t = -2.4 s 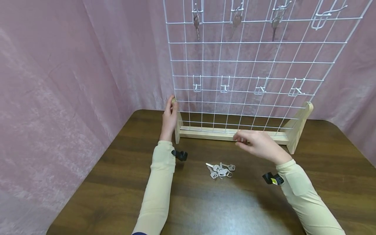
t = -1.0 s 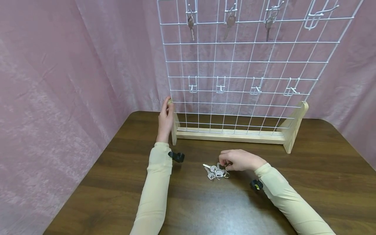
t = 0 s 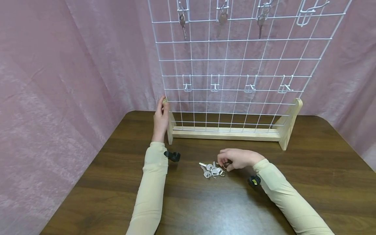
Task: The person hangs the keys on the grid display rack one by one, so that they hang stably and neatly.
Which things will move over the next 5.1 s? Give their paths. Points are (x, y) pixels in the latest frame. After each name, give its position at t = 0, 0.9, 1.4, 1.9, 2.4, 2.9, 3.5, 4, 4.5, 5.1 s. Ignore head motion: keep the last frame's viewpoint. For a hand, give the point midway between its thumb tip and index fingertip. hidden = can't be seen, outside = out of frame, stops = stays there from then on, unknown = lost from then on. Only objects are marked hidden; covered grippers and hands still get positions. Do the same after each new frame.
silver key on a ring: (224, 164) (223, 159) (229, 149) (239, 139) (251, 135) (250, 133) (258, 126) (284, 98) (302, 79) (320, 44)
right hand: (223, 167) (222, 156) (225, 148) (235, 137) (245, 129) (246, 128) (257, 118) (283, 90) (302, 68) (325, 20)

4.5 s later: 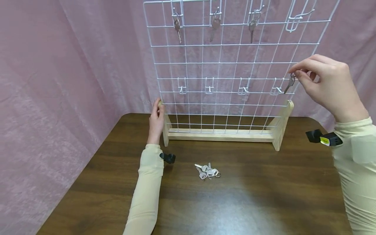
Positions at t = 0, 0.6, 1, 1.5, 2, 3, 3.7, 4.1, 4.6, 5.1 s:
silver key on a ring: (291, 82) (307, 49) (313, 28) (310, 25) (302, 30) (292, 30) stops
right hand: (291, 72) (312, 26) (315, 1) (310, 1) (306, 11) (295, 19) (298, 45) (276, 77) (254, 101) (232, 112)

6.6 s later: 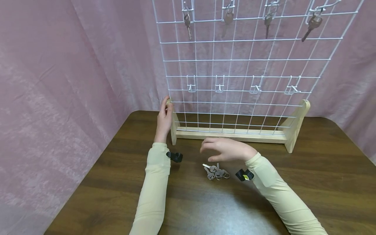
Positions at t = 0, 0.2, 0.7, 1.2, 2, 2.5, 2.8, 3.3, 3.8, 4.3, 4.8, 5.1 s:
silver key on a ring: (210, 168) (210, 168) (210, 168) (210, 168) (210, 168) (212, 169) (212, 168) (213, 166) (212, 164) (215, 158) (216, 146) (218, 133)
right hand: (203, 156) (203, 161) (204, 164) (207, 167) (209, 168) (208, 167) (207, 166) (210, 165) (207, 163) (214, 159) (213, 147) (213, 135)

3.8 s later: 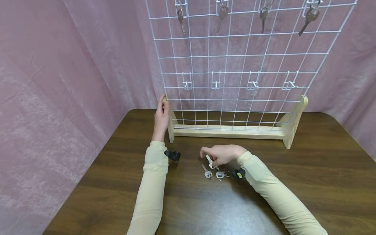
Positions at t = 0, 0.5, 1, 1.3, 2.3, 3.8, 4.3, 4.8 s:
silver key on a ring: (210, 162) (213, 156) (214, 144) (215, 131) (226, 121) (221, 121) (213, 132) (212, 131)
right hand: (206, 161) (212, 157) (211, 145) (211, 133) (216, 122) (219, 113) (212, 125) (211, 125)

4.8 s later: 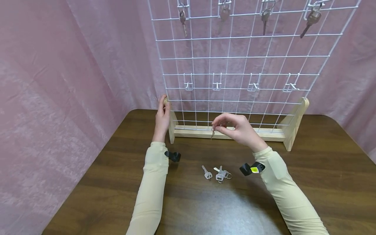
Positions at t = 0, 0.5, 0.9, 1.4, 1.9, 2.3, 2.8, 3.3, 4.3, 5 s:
silver key on a ring: (213, 133) (213, 136) (213, 134) (204, 117) (202, 105) (195, 97) (188, 92) (187, 97) (189, 93) (190, 92)
right hand: (212, 127) (211, 128) (208, 126) (201, 110) (198, 99) (191, 91) (186, 87) (184, 89) (187, 89) (197, 111)

